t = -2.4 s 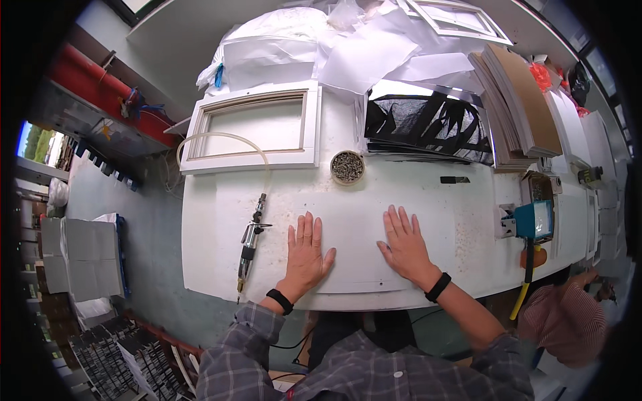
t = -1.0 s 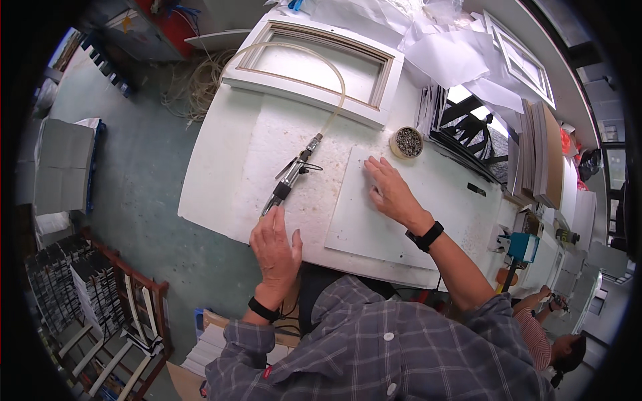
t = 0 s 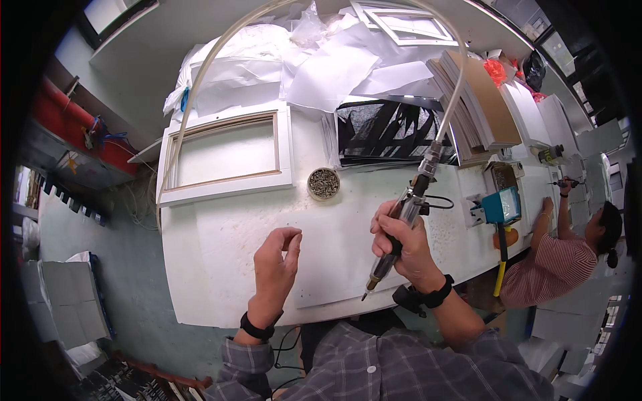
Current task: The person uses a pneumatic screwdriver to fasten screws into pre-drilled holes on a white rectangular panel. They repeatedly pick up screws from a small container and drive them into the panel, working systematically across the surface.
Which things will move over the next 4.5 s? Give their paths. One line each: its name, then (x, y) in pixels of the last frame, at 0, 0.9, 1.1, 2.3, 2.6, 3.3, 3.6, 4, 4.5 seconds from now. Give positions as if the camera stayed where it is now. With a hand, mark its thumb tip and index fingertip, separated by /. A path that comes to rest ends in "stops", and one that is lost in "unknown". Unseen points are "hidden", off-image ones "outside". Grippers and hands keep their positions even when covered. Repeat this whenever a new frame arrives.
silver pneumatic screwdriver: (403, 223) (469, 226) (469, 226) (444, 251) (442, 281) (372, 315) (366, 316) (365, 317) (347, 313)
small metal screw: hidden hidden hidden hidden (335, 255) (308, 305) (306, 305) (306, 305) (308, 299)
left hand: (299, 237)/(296, 233) (313, 184)/(315, 178) (313, 185)/(314, 179) (346, 235)/(339, 236) (333, 256)/(332, 252) (301, 303)/(309, 305) (301, 302)/(308, 306) (300, 302)/(308, 307) (303, 301)/(305, 298)
right hand: (383, 219)/(377, 220) (459, 222)/(458, 221) (459, 222)/(458, 220) (448, 242)/(443, 234) (449, 271)/(444, 262) (375, 308)/(371, 299) (371, 308)/(363, 303) (369, 309)/(360, 304) (323, 317)/(320, 304)

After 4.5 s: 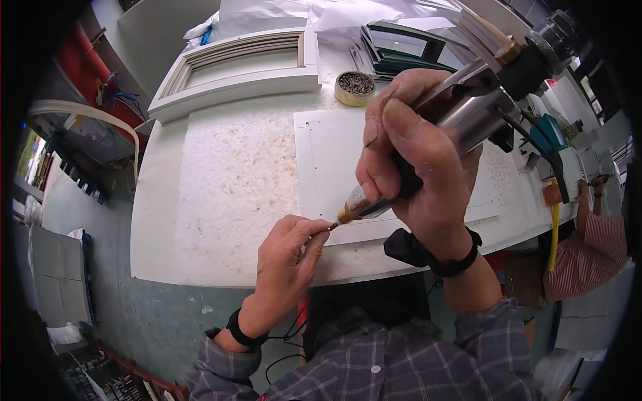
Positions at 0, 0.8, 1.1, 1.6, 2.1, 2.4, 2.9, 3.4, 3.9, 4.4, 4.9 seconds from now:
silver pneumatic screwdriver: (446, 125) (384, 134) (371, 139) (474, 95) (545, 162) (550, 172) (548, 161) (573, 197) (579, 224) (577, 218) (591, 205)
small metal screw: hidden hidden hidden hidden hidden hidden hidden hidden (478, 243) (480, 240) (498, 238)
left hand: (321, 234)/(325, 228) (324, 241)/(329, 216) (322, 250)/(326, 217) (324, 241)/(328, 215) (380, 163)/(374, 151) (368, 157)/(366, 150) unknown
right hand: (397, 110)/(385, 94) (316, 141)/(317, 131) (307, 153)/(321, 151) (452, 56)/(430, 46) (544, 141)/(533, 132) (549, 153)/(539, 144) (543, 167)/(539, 167) (570, 202)/(565, 203) (588, 206)/(583, 197) (584, 202)/(576, 198) (600, 185)/(593, 173)

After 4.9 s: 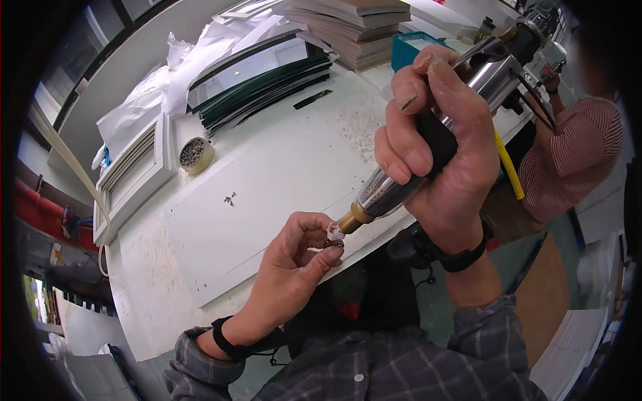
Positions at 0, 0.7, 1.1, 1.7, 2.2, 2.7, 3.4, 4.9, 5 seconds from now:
silver pneumatic screwdriver: (451, 120) (469, 130) (450, 112) (399, 92) (394, 93) (371, 105) (410, 87) (333, 39) (341, 47)
small metal screw: (336, 244) (331, 246) (329, 225) (353, 186) stops
left hand: (340, 251)/(335, 230) (329, 254)/(324, 230) (329, 233)/(324, 209) (346, 191)/(345, 176) (342, 192)/(343, 177) (336, 194)/(338, 167) (267, 325)/(265, 324) (286, 346)/(285, 342) (279, 353)/(279, 350)
right hand: (450, 68)/(417, 62) (476, 78)/(436, 69) (436, 58)/(405, 58) (357, 84)/(356, 91) (351, 91)/(350, 94) (332, 114)/(336, 116) (377, 71)/(371, 72) outside (332, 2)/(322, 4)

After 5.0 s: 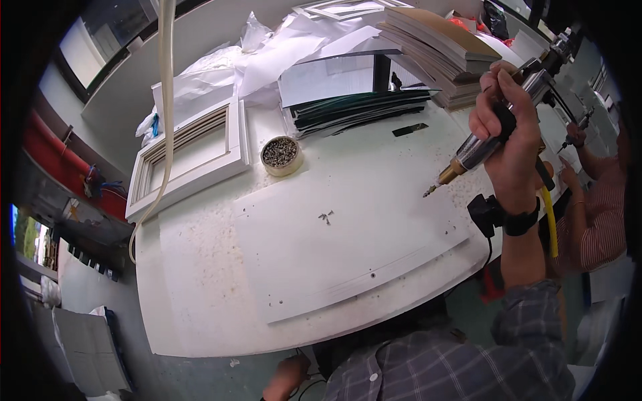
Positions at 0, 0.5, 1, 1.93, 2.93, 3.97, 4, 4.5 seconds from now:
silver pneumatic screwdriver: (502, 120) (513, 141) (509, 126) (502, 108) (471, 77) (428, 74) (427, 73) (406, 85)
small metal screw: hidden hidden hidden (411, 188) (402, 163) (397, 151) stops
left hand: (309, 365)/(308, 362) (305, 224)/(305, 212) (309, 224)/(305, 217) (407, 191)/(400, 183) (398, 169)/(394, 158) (382, 173)/(383, 150) (380, 179)/(383, 153) (384, 186)/(384, 156)
right hand: (509, 79)/(492, 69) (512, 105)/(498, 105) (509, 98)/(496, 96) (498, 81)/(485, 80) (457, 55)/(447, 61) (404, 68)/(401, 76) (404, 69)/(400, 76) (383, 92)/(384, 95)

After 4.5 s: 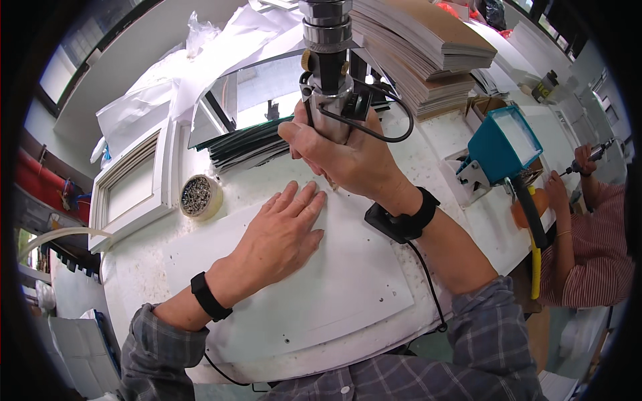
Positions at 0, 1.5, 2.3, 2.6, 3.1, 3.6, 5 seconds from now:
silver pneumatic screwdriver: (329, 112) (474, 193) (504, 199) (495, 199) (494, 200) (456, 167) (464, 234)
small metal screw: hidden hidden (332, 290) (361, 287) (370, 284) (379, 249) (341, 294)
left hand: (316, 234)/(320, 195) (236, 274)/(234, 261) (312, 286)/(305, 282) (339, 279)/(331, 268) (349, 279)/(342, 270) (354, 249)/(355, 234) (229, 289)/(229, 276)
right hand: (285, 133)/(294, 132) (491, 152)/(469, 139) (518, 160)/(494, 149) (506, 161)/(483, 151) (508, 164)/(484, 156) (405, 162)/(394, 163) (434, 238)/(428, 204)

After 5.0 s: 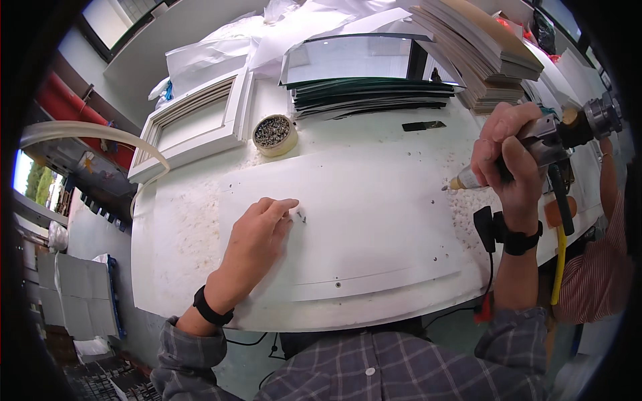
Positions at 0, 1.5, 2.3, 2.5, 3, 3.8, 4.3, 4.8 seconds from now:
silver pneumatic screwdriver: (527, 150) (208, 112) (209, 116) (207, 114) (173, 120) (177, 123) (179, 114) (414, 115)
left hand: (288, 222)/(292, 209) (219, 197)/(228, 196) (220, 194)/(232, 202) (220, 194)/(231, 203) (223, 196)/(233, 196) (229, 200)/(236, 187) (225, 202)/(230, 189) (302, 226)/(308, 215)
right hand: (511, 144)/(501, 134) (192, 69)/(197, 86) (199, 70)/(197, 85) (197, 69)/(195, 84) (150, 82)/(164, 98) (154, 133)/(167, 136) (150, 119)/(160, 122) (411, 62)/(396, 73)

